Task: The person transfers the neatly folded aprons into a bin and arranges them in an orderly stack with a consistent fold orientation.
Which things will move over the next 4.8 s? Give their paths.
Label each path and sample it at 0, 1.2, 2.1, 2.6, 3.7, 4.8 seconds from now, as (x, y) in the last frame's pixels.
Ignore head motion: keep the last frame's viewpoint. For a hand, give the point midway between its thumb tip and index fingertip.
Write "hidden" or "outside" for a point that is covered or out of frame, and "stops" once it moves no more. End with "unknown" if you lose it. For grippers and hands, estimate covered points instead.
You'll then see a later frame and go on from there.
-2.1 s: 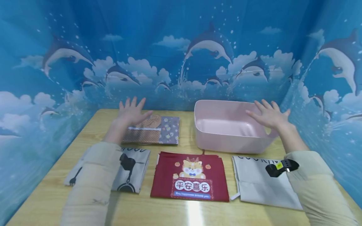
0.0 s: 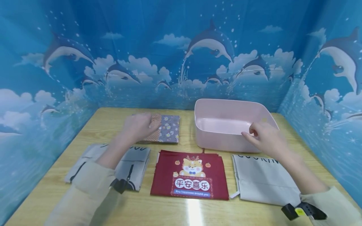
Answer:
left hand: (155, 127) (161, 141) (162, 158) (164, 161) (162, 160) (161, 158)
right hand: (246, 135) (230, 158) (222, 165) (220, 168) (222, 165) (222, 164)

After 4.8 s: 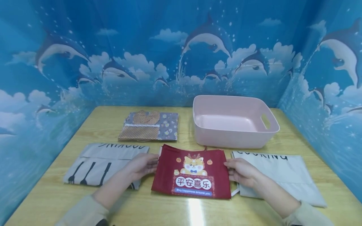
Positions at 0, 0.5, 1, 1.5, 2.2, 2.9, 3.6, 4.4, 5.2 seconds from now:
red apron with cartoon dog print: (192, 173) (192, 174) (192, 175) (192, 174) (191, 167) (187, 162) (192, 153) (206, 140) (214, 133)
left hand: (159, 157) (161, 160) (162, 162) (161, 160) (156, 153) (151, 147) (153, 139) (168, 128) (177, 122)
right hand: (221, 162) (220, 165) (220, 167) (221, 166) (222, 160) (222, 156) (229, 144) (242, 131) (248, 123)

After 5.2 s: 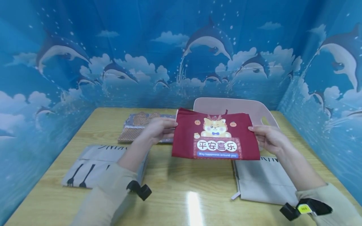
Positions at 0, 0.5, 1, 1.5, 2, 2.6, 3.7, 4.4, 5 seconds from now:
red apron with cartoon dog print: (215, 135) (221, 131) (224, 127) (228, 123) (230, 119) (234, 116) (236, 115) (228, 129) (228, 129)
left hand: (178, 124) (185, 120) (190, 117) (194, 111) (197, 109) (200, 105) (204, 104) stops
right hand: (249, 126) (254, 123) (257, 119) (260, 116) (261, 112) (264, 107) (264, 105) (267, 104) (262, 107)

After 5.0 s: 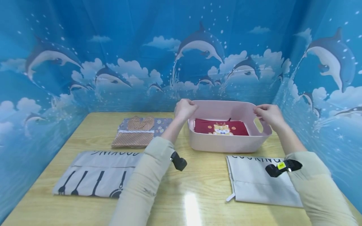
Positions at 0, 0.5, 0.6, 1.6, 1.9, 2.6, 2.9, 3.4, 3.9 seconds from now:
left hand: (196, 106) (197, 110) (196, 111) (195, 117) (198, 124) (206, 136) (211, 142) (218, 150) (225, 160)
right hand: (254, 108) (253, 110) (253, 110) (252, 124) (254, 127) (259, 135) (263, 137) (271, 142) (272, 149)

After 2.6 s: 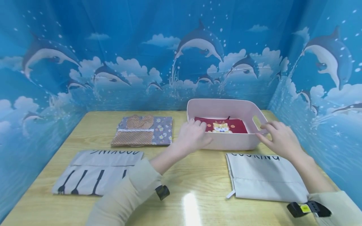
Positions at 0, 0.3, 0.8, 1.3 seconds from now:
left hand: (207, 134) (211, 140) (218, 148) (225, 158)
right hand: (259, 133) (262, 135) (270, 140) (271, 146)

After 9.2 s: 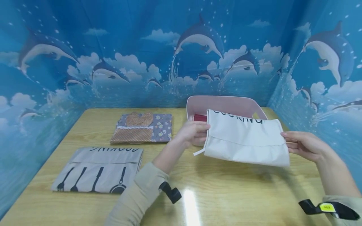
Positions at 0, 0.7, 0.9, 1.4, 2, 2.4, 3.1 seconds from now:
white apron with COOKING lettering: (245, 138) (238, 128) (235, 125) (233, 120) (232, 116) (231, 113) (229, 110)
left hand: (210, 125) (204, 117) (202, 115) (200, 110) (199, 106) (198, 104) (198, 101)

